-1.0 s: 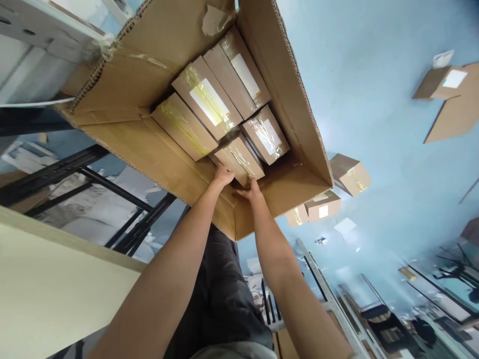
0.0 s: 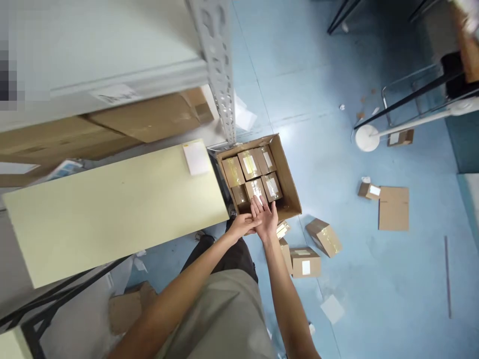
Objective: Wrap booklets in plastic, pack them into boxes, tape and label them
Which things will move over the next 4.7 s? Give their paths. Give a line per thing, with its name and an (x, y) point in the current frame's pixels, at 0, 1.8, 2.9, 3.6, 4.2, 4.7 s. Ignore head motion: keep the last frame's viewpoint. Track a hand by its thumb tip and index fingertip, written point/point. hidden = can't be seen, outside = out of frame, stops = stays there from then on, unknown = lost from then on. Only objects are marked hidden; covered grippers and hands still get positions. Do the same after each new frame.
right hand: (273, 201)/(260, 198) outside outside outside outside outside

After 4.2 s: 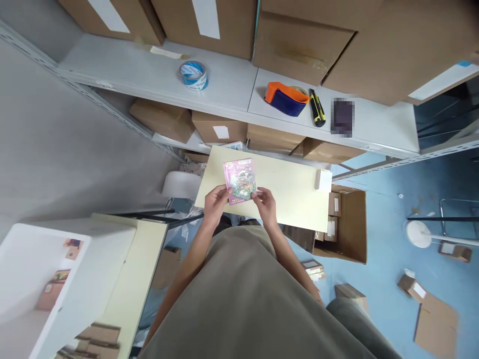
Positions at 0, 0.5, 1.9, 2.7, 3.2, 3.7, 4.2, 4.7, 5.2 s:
pink illustrated booklet: (240, 181) (252, 180) (244, 184) (244, 190) (239, 192) (243, 197) (238, 191) (231, 191) (222, 177)
left hand: (233, 189)/(232, 187) (245, 194)/(241, 182) (235, 188)/(232, 188) (235, 196)/(235, 194) (230, 201)/(226, 191) (227, 214)/(234, 212) (222, 207)/(221, 208) (222, 195)/(221, 191) (213, 181)/(214, 177)
right hand: (253, 193)/(255, 190) (253, 183)/(250, 183) (257, 184)/(252, 176) (250, 190)/(250, 184) (245, 198)/(241, 193) (245, 197)/(242, 192) (243, 195)/(242, 187) (236, 193)/(240, 193) (228, 180)/(229, 180)

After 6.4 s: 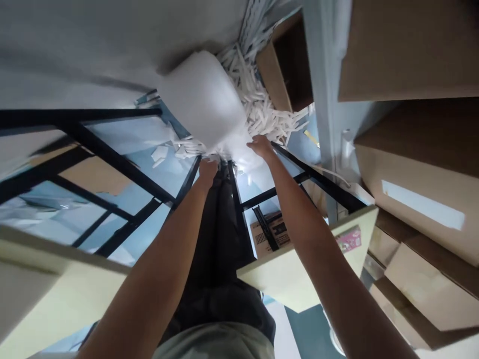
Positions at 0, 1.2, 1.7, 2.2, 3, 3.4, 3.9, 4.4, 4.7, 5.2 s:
pink illustrated booklet: (348, 239) (348, 239) (348, 239) (348, 239) (348, 239) (348, 239) (348, 239) (348, 239) (334, 241) (388, 328)
translucent plastic wrap sheet: (221, 130) (229, 145) (233, 174) outside outside (357, 352) (309, 275) (298, 268) stops
right hand: (248, 146)/(251, 140) (240, 150)/(242, 152) (251, 169)/(260, 178) outside outside outside (333, 293)/(329, 291) (318, 290)/(327, 281) (314, 285)/(325, 278) (318, 288)/(324, 277)

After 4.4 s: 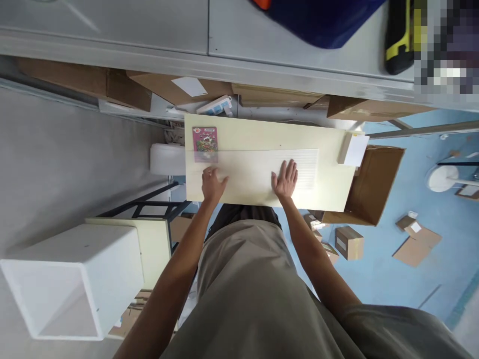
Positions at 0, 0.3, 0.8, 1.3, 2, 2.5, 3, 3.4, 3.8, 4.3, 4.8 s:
pink illustrated booklet: (205, 144) (205, 143) (268, 142) (287, 172) (287, 170) (287, 169) (276, 168) (283, 170) stops
translucent plastic wrap sheet: (247, 177) (247, 177) (247, 177) (247, 177) (245, 170) (240, 170) (244, 171) (246, 172) (236, 172) stops
left hand: (226, 177)/(219, 168) (205, 148)/(192, 141) (262, 138)/(255, 134) (284, 168)/(278, 169) (282, 167)/(279, 168) (282, 168)/(277, 165) (269, 165)/(264, 163) (276, 167)/(270, 166) (272, 166)/(269, 167) (274, 169)/(272, 167) (295, 183)/(288, 172)
right hand: (273, 174)/(285, 162) (273, 174)/(285, 162) (274, 173)/(283, 162) (311, 184)/(305, 176) (303, 177)/(299, 176) (293, 175)/(296, 171) (308, 172)/(307, 175) (306, 175)/(304, 177) (275, 173)/(273, 173) (292, 173)/(290, 168) (290, 166)/(290, 172)

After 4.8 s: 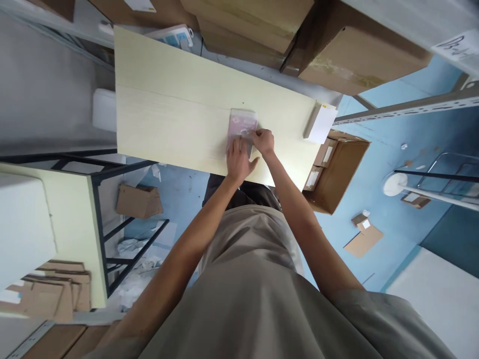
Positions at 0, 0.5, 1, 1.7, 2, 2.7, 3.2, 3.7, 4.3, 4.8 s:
pink illustrated booklet: (242, 132) (235, 135) (222, 127) (215, 133) (203, 134) (237, 135) (238, 139) stops
translucent plastic wrap sheet: (183, 127) (177, 130) (166, 125) (170, 126) (161, 128) (179, 131) (162, 124) stops
yellow and black utility knife: outside outside outside outside outside outside outside outside (241, 151) (223, 128)
left hand: (253, 151)/(247, 138) (242, 154)/(243, 140) (214, 146)/(221, 152) (196, 139)/(198, 132) (192, 130)/(193, 131) (230, 148)/(228, 141) outside outside (220, 153)/(225, 145) (205, 128)/(216, 116)
right hand: (251, 132)/(252, 140) (239, 139)/(232, 139) (212, 114)/(220, 109) (219, 133)/(225, 133) (199, 125)/(205, 124) (243, 143)/(244, 137) unknown

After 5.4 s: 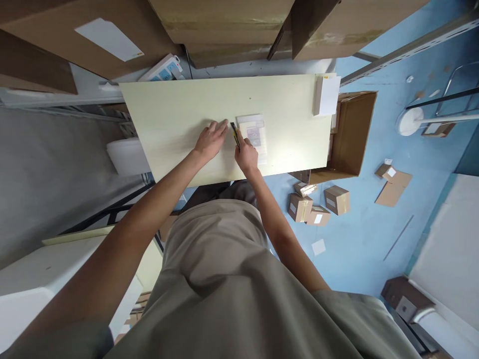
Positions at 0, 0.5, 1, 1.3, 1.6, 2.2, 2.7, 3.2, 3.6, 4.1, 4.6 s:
pink illustrated booklet: (253, 136) (253, 136) (253, 136) (253, 136) (253, 136) (253, 136) (252, 135) (270, 129) (286, 121) (231, 131) (162, 131)
yellow and black utility knife: (237, 138) (242, 158) (250, 184) (265, 166) outside outside outside stops
left hand: (223, 139)/(233, 128) (230, 142)/(232, 127) (225, 146)/(231, 127) (230, 148)/(238, 126) (286, 80)/(306, 17) (251, 110)/(250, 91) (254, 149)/(251, 144) (260, 130)/(252, 129) (287, 126)/(271, 131) (226, 142)/(220, 147) (157, 160)/(156, 159)
right hand: (239, 146)/(238, 128) (245, 168)/(242, 151) (253, 190)/(249, 174) (266, 178)/(266, 157) (335, 9)/outside outside (264, 142)/(265, 142) (296, 131)/(282, 131) (324, 121)/(297, 117) (251, 127)/(252, 113) (136, 153)/(150, 148)

